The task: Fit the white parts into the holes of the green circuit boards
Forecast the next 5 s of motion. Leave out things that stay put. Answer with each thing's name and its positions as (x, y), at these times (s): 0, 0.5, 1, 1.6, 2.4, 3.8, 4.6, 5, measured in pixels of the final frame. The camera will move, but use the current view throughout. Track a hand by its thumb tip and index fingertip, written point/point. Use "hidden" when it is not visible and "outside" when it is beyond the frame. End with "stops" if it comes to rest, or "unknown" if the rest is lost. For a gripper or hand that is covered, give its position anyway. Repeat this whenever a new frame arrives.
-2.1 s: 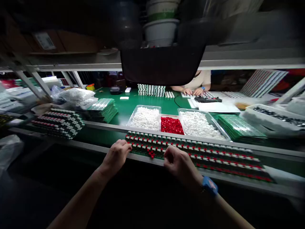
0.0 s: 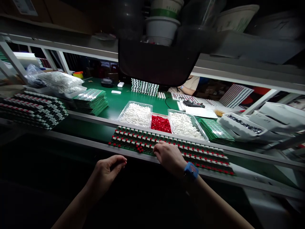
small red part: (125, 163) (122, 154) (125, 142) (126, 144) hidden hidden hidden hidden
small red part: hidden hidden hidden hidden hidden (128, 161) (130, 144) (135, 144)
left hand: (124, 164)/(126, 162) (121, 154)/(122, 154) (123, 145)/(126, 146) (124, 146)/(125, 148) (132, 152)/(137, 150) (126, 163)/(130, 159) (129, 145)/(131, 147) (132, 147)/(135, 148)
right hand: (156, 152)/(155, 154) (144, 151)/(146, 151) (152, 153)/(151, 153) (155, 152)/(153, 152) (158, 153)/(157, 154) (141, 152)/(143, 150) (154, 153)/(150, 153) (154, 153)/(151, 154)

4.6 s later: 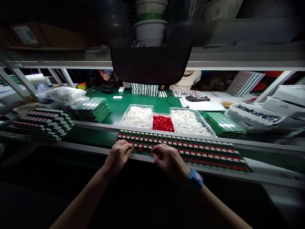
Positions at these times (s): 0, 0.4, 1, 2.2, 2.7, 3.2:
small red part: hidden hidden (141, 150) (132, 152) (137, 148) (136, 151)
left hand: (132, 149)/(133, 150) (134, 150)/(138, 151) (138, 153)/(142, 151) (132, 153)/(134, 153) (136, 150)/(138, 152) (134, 152)/(137, 151)
right hand: (156, 155)/(152, 155) (156, 154)/(153, 155) (150, 152)/(148, 153) (140, 149)/(140, 151) (148, 151)/(145, 151) (144, 151)/(143, 152)

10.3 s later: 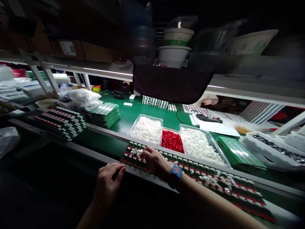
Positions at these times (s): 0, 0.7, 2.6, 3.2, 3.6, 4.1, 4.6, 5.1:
small white part: hidden hidden (155, 211) (152, 209) (155, 209) (166, 179) (180, 176) hidden
small white part: hidden hidden (195, 180) (190, 184) (190, 185) hidden hidden hidden
small white part: hidden hidden hidden hidden hidden (184, 171) (184, 169) (201, 174)
left hand: (124, 169)/(125, 168) (151, 168)/(155, 163) (156, 213)/(153, 207) (154, 208)/(151, 203) (157, 208)/(155, 203) (170, 182)/(165, 179) (180, 176)/(181, 178) (178, 176)/(179, 179)
right hand: (147, 159)/(140, 160) (159, 155)/(150, 151) (195, 182)/(193, 181) (193, 184)/(191, 186) (192, 178)/(190, 175) (185, 173)/(184, 171) (186, 172)/(185, 171) (202, 179)/(202, 178)

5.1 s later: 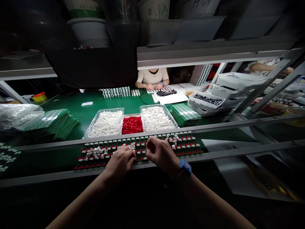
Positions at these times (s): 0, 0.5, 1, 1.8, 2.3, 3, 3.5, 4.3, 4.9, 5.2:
small white part: (147, 147) (146, 149) (148, 151) (149, 158) hidden hidden hidden hidden hidden hidden
small white part: hidden hidden hidden (131, 152) (125, 164) (139, 157) (141, 158) hidden hidden hidden
small white part: hidden hidden hidden hidden hidden hidden hidden (132, 144) (126, 145) (122, 156)
left hand: (133, 157)/(135, 159) (130, 149)/(133, 151) (135, 149)/(137, 153) (130, 150)/(133, 152) (125, 166)/(127, 164) (138, 157)/(139, 159) (140, 157)/(142, 160) (132, 143)/(132, 144) (128, 145)/(129, 144) (122, 158)/(124, 156)
right hand: (149, 150)/(148, 150) (149, 152)/(146, 152) (151, 153)/(148, 152) (151, 156)/(151, 157) (153, 153)/(151, 152) (153, 146)/(149, 146) (155, 148)/(151, 149) (152, 147)/(149, 147) (144, 141)/(144, 142) (144, 142)/(143, 143)

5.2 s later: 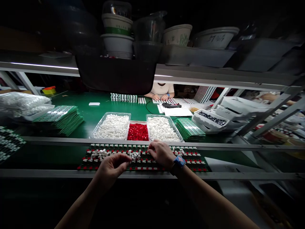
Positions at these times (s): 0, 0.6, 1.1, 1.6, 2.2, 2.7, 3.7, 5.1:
small white part: (130, 162) (128, 172) (134, 167) (136, 167) hidden hidden hidden hidden
small white part: hidden (139, 151) (147, 147) (149, 152) (150, 155) hidden hidden hidden
left hand: (130, 164)/(131, 162) (127, 175)/(128, 173) (133, 165)/(136, 167) (134, 165)/(136, 168) (138, 155)/(140, 155) (139, 158)/(140, 157) (117, 193)/(118, 186) (104, 166)/(106, 169)
right hand: (150, 150)/(149, 151) (141, 152)/(138, 150) (147, 149)/(147, 150) (150, 153)/(150, 155) (152, 156)/(148, 156) (145, 149)/(145, 150) (130, 155)/(127, 156) (129, 159)/(125, 161)

